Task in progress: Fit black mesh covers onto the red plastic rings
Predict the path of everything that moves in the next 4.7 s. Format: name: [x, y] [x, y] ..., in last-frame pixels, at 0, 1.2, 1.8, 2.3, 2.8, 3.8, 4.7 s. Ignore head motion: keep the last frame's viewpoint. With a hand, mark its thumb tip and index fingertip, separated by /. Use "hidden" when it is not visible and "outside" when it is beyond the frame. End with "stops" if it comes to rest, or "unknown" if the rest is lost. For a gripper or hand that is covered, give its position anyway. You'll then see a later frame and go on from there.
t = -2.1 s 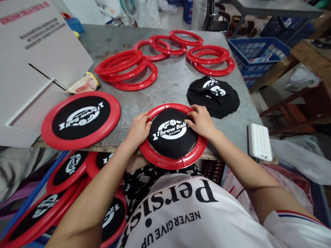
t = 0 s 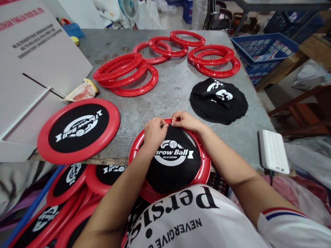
left hand: [165, 125]/[165, 126] [162, 125]/[169, 125] [165, 126]/[165, 115] [159, 128]/[160, 118] [157, 125]/[158, 118] [158, 126]/[160, 120] [161, 128]/[160, 126]
right hand: [173, 125]/[173, 125] [172, 124]/[173, 125] [167, 122]/[164, 123] [165, 127]/[164, 126] [164, 124]/[166, 126] [164, 124]/[163, 123] [177, 124]/[177, 123]

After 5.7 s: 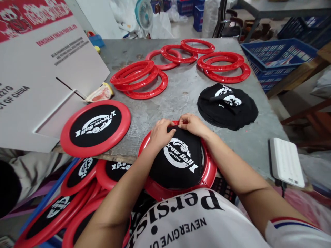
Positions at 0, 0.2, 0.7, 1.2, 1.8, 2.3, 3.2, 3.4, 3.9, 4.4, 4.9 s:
left hand: [174, 130]/[174, 127] [174, 129]/[175, 127] [173, 125]/[172, 127] [171, 125]/[175, 125] [172, 126]/[174, 121] [169, 127]/[170, 117] [166, 125]/[171, 125] [166, 126]/[170, 125] [165, 125]/[170, 123] [166, 125]/[170, 117] [153, 125]/[159, 123]
right hand: [180, 126]/[181, 127] [179, 126]/[181, 127] [181, 125]/[182, 127] [182, 124]/[183, 126] [179, 122]/[175, 121] [174, 126]/[174, 128] [174, 123]/[175, 127] [174, 123]/[175, 127] [174, 122]/[174, 126] [175, 123]/[173, 124] [164, 122]/[164, 126]

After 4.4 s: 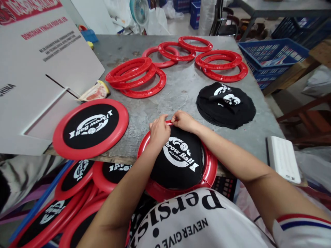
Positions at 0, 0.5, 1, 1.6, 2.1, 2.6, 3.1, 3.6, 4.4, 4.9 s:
red plastic ring: [177, 161] [177, 162] [177, 162] [177, 162] [177, 162] [176, 158] [170, 163] stops
left hand: [165, 125]/[169, 116] [152, 125]/[158, 123] [161, 127]/[162, 130] [158, 127]/[160, 130] [154, 125]/[158, 124] [154, 146]/[159, 141] [169, 130]/[168, 132] [172, 131]/[172, 131] [175, 124]/[174, 127] [173, 125]/[173, 126]
right hand: [175, 123]/[173, 123] [164, 122]/[164, 125] [166, 126]/[166, 128] [165, 125]/[166, 127] [164, 123]/[165, 126] [176, 121]/[177, 123] [181, 121]/[176, 115] [180, 117]/[178, 115] [181, 125]/[183, 128] [182, 125]/[183, 128]

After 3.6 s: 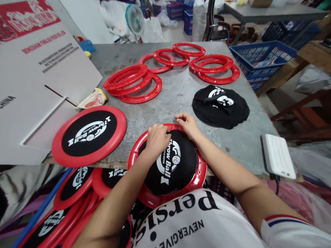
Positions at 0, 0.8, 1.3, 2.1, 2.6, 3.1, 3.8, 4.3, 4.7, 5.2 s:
red plastic ring: [168, 165] [167, 164] [167, 164] [167, 164] [168, 164] [167, 163] [168, 164] [168, 164] [170, 164] [178, 164]
black mesh cover with white logo: [169, 161] [169, 160] [169, 160] [168, 160] [169, 160] [169, 160] [170, 160] [170, 160] [170, 159] [177, 159]
left hand: [169, 134]/[169, 134] [172, 127]/[171, 130] [170, 127]/[170, 129] [168, 126]/[169, 129] [168, 127]/[168, 129] [170, 131]/[168, 132] [165, 127]/[166, 129] [164, 126]/[166, 129] [158, 127]/[163, 127] [165, 136]/[166, 136]
right hand: [177, 120]/[174, 118] [178, 128]/[180, 130] [179, 128]/[180, 130] [178, 128]/[180, 131] [179, 129]/[180, 131] [174, 123]/[173, 123] [172, 127]/[173, 129] [172, 126]/[173, 129] [171, 129]/[170, 127] [187, 132]/[184, 129]

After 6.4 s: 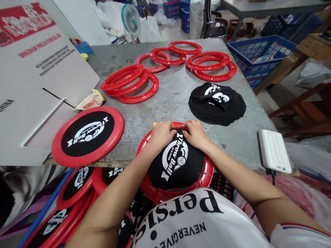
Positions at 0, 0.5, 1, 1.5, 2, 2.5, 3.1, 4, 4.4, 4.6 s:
left hand: [174, 130]/[172, 129] [170, 128]/[170, 130] [170, 127]/[171, 130] [169, 126]/[171, 128] [167, 130]/[170, 122] [165, 127]/[168, 121] [164, 127]/[166, 120] [166, 128]/[167, 119] [166, 125]/[169, 118] [163, 121]/[166, 119]
right hand: [184, 130]/[181, 128] [181, 129]/[179, 127] [178, 127]/[179, 129] [178, 126]/[179, 128] [178, 127]/[175, 126] [171, 128]/[173, 128] [171, 127]/[172, 128] [171, 127]/[170, 128] stops

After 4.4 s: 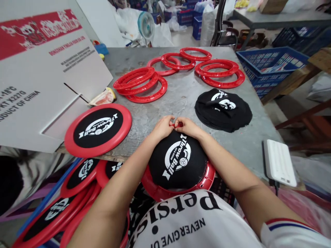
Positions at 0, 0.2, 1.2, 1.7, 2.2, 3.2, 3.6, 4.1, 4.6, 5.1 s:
red plastic ring: [178, 163] [177, 167] [187, 148] [175, 142] [186, 156] [177, 156] [177, 156] [177, 155] [175, 157] [175, 157]
black mesh cover with white logo: [177, 158] [176, 161] [185, 146] [176, 144] [184, 150] [179, 152] stops
left hand: [172, 126]/[175, 119] [169, 121]/[172, 119] [179, 129]/[174, 127] [179, 126]/[178, 126] [172, 126]/[175, 128] [177, 128]/[178, 127] stops

